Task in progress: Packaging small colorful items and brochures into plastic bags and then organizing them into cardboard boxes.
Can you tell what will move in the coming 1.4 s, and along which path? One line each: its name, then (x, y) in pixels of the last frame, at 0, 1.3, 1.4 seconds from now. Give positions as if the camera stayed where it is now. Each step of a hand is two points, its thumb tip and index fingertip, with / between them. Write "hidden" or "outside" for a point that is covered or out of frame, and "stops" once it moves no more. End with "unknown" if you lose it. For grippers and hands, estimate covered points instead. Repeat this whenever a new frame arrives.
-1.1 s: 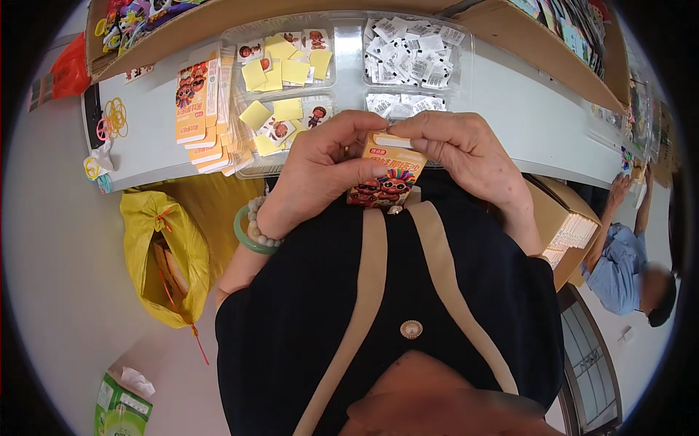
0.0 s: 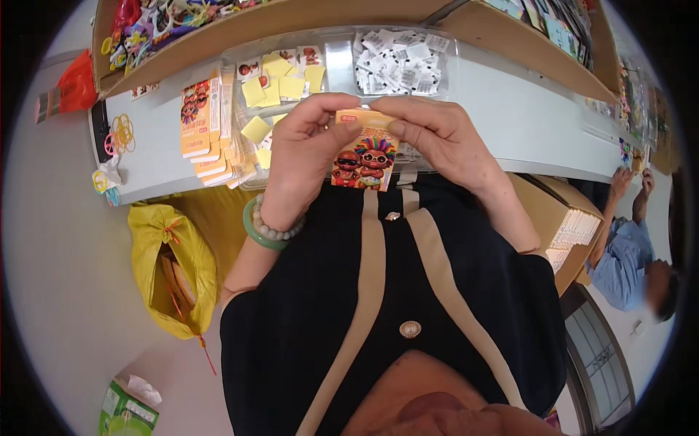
small orange printed carton: (365, 152) (357, 133) (358, 132)
left hand: (359, 126)/(358, 104) (345, 100)/(351, 81) (346, 100)/(350, 81)

